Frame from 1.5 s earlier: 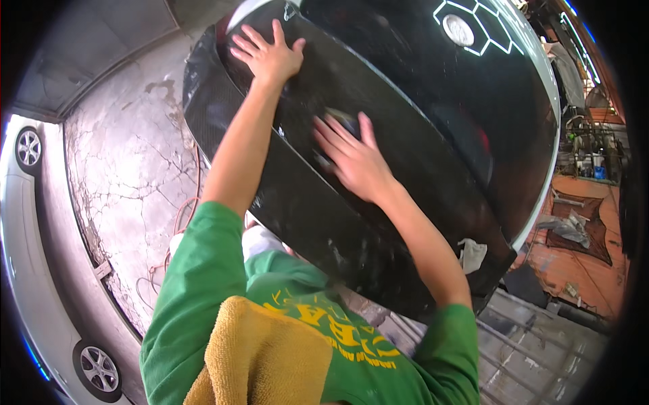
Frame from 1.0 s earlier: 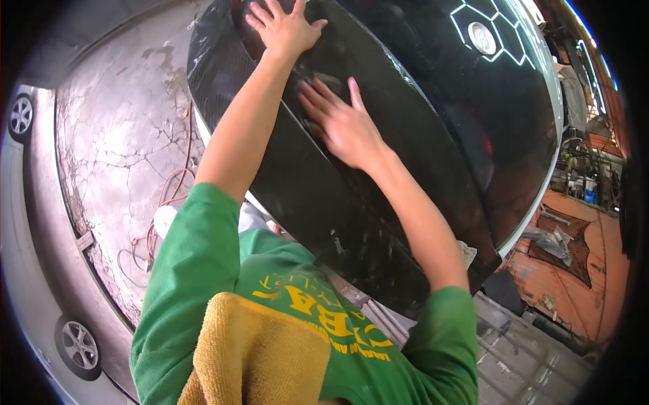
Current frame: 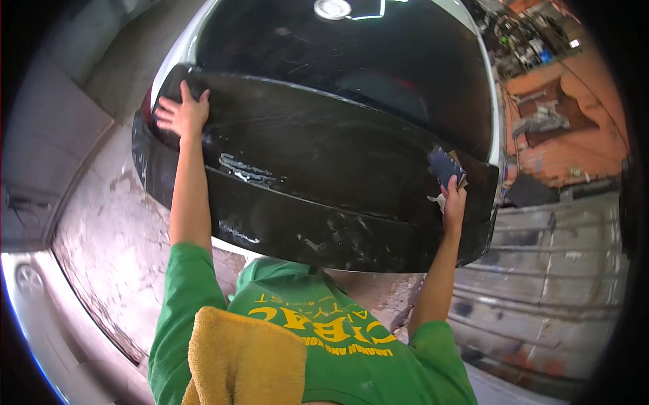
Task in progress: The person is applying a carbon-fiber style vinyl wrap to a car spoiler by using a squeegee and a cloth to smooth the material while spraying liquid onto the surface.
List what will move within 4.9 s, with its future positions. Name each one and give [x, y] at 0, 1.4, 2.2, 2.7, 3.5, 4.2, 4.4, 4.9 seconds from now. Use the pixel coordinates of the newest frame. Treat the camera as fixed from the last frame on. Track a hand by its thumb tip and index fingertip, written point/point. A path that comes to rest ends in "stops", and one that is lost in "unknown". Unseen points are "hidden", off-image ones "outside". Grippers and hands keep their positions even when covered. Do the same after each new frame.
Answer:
dark folded sanding pad: [446, 167] [447, 239] [454, 264] [383, 250] [386, 213] [476, 191] [457, 179] [387, 143]
small white cloth: [438, 200] [255, 129] [362, 156] [241, 112] stops
left hand: [206, 91]/[180, 81] [265, 104]/[251, 100] [370, 139]/[377, 129] [311, 155]/[320, 128] [363, 198]/[373, 190] [333, 146]/[341, 118] [323, 145]/[329, 117] [325, 143]/[333, 116]
right hand: [450, 174]/[443, 168] [450, 242]/[458, 239] [446, 271]/[457, 264] [386, 250]/[395, 244] [382, 222]/[389, 192] [467, 179]/[476, 182] [427, 156]/[441, 151] [375, 143]/[397, 133]

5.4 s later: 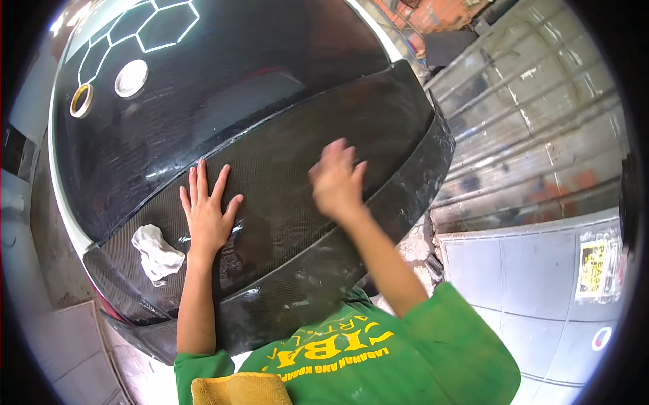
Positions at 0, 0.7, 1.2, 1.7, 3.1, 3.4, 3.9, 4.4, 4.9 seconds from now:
dark folded sanding pad: [331, 164] [355, 144] [373, 116] [388, 92] [246, 215] [285, 201] hidden hidden hidden
left hand: [239, 196]/[227, 166] [234, 201]/[225, 168] [232, 206]/[221, 174] [240, 203]/[228, 170] [170, 206]/[163, 187] [172, 200]/[164, 184] [148, 197]/[143, 183] [121, 192]/[128, 177] [132, 187]/[137, 176]
right hand: [324, 167]/[345, 144] [350, 139]/[371, 129] [342, 127]/[356, 110] [372, 94]/[380, 83] [232, 224]/[252, 196] [266, 207]/[292, 179] [228, 188]/[240, 160] [216, 186]/[223, 160] [299, 167]/[312, 147]

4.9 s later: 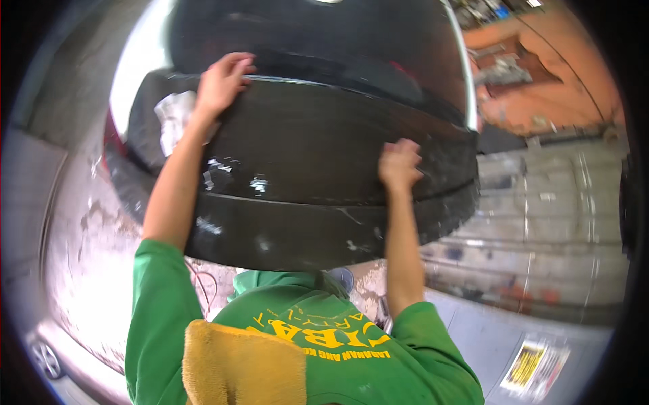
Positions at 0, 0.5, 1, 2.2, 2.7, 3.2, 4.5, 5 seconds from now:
dark folded sanding pad: hidden [419, 156] [466, 145] [444, 142] [464, 155] [448, 169] [465, 132] [442, 136]
left hand: [246, 60]/[251, 57] [294, 124]/[293, 94] [345, 128]/[345, 107] [330, 119]/[332, 106] [334, 116]/[337, 103] [327, 116]/[330, 104] [333, 113]/[335, 103] [335, 114]/[337, 104]
right hand: [383, 146]/[399, 139] [409, 150]/[424, 147] [454, 141]/[463, 135] [439, 135]/[450, 133] [457, 147]/[466, 150] [444, 156]/[458, 158] [455, 128]/[464, 124] [434, 132]/[443, 127]

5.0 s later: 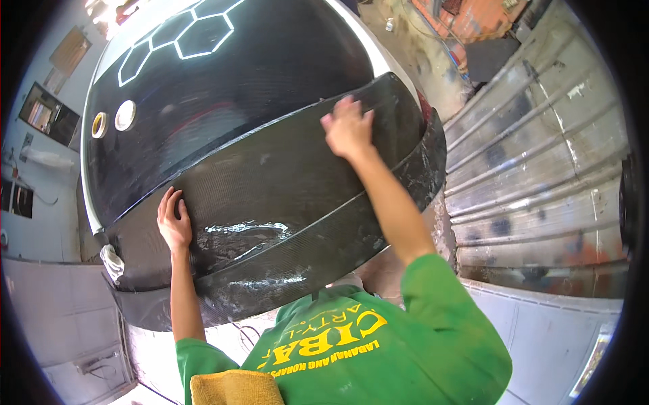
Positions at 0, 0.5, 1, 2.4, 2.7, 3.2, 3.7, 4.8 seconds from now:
dark folded sanding pad: [347, 116] [365, 147] [411, 108] [397, 91] [403, 103] [394, 110] [408, 101] [360, 104]
left hand: [180, 201]/[178, 191] [177, 201]/[175, 191] [179, 201]/[177, 190] [169, 207]/[167, 198] [170, 204]/[168, 196] [170, 209]/[168, 201] [174, 202]/[172, 194] [179, 201]/[176, 194]
right hand: [325, 123]/[344, 104] [349, 135]/[378, 123] [392, 100]/[410, 99] [382, 95]/[390, 86] [391, 97]/[403, 101] [383, 103]/[389, 92] [397, 95]/[407, 102] [339, 110]/[355, 92]

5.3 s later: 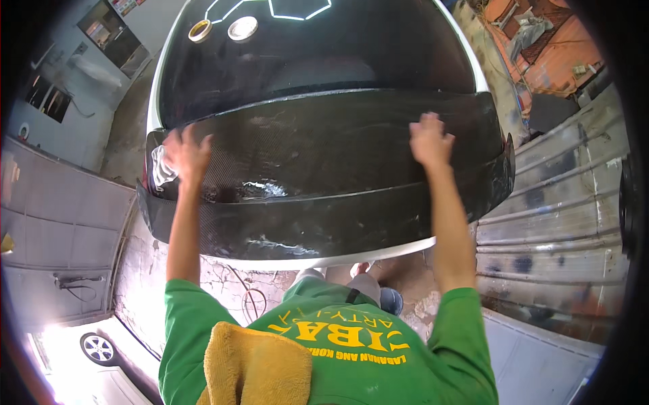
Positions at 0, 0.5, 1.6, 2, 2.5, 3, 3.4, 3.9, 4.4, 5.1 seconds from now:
dark folded sanding pad: [429, 130] [466, 297] [376, 300] [379, 304] [384, 309] [479, 247] [469, 244] [467, 294] [464, 260] [487, 252]
small white cloth: [162, 168] [201, 169] hidden hidden [394, 301] [515, 216] [460, 152] [499, 121] [448, 104] [414, 102]
left hand: [209, 141]/[191, 132] [228, 130]/[221, 126] [382, 98]/[389, 81] [370, 78]/[370, 61] [359, 108]/[360, 92] [440, 163]/[433, 149] [426, 157]/[423, 126] [480, 121]/[483, 114] [420, 120]/[416, 98] [385, 118]/[384, 96]
right hand: [407, 125]/[418, 120] [475, 305]/[469, 298] [378, 295]/[385, 303] [356, 298]/[357, 299] [386, 308]/[387, 306] [482, 238]/[485, 224] [476, 242]/[479, 229] [470, 293]/[478, 289] [464, 257]/[468, 256] [488, 249]/[489, 248]

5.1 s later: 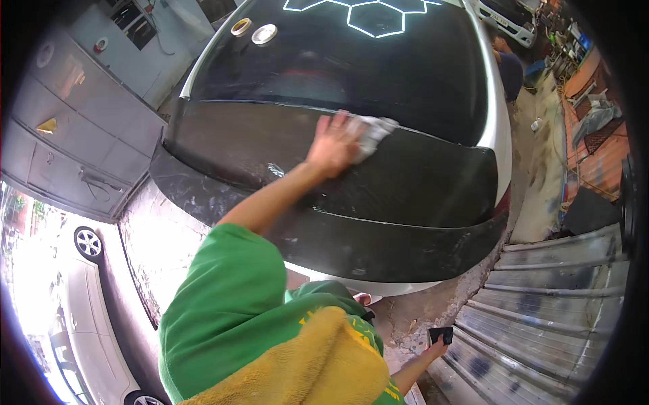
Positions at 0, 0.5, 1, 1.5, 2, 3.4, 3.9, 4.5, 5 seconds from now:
dark folded sanding pad: [440, 336] [435, 363] [506, 294] [525, 263] [457, 171] [477, 167] [428, 168] [435, 182] [467, 186]
small white cloth: [369, 135] [252, 127] [345, 135] [204, 134] stops
left hand: [357, 146]/[363, 124] [263, 138]/[255, 124] [359, 142]/[353, 141] [293, 131]/[281, 110] [285, 122]/[280, 102] [259, 113]/[243, 105] [272, 116]/[255, 107] [270, 117]/[254, 108] [432, 189]/[443, 165]
right hand: [443, 333]/[446, 333] [438, 358]/[437, 361] [503, 300]/[512, 302] [519, 256]/[526, 254] [433, 171]/[449, 158] [444, 164]/[464, 154] [405, 175]/[425, 157] [420, 182]/[443, 170] [454, 177]/[476, 172]

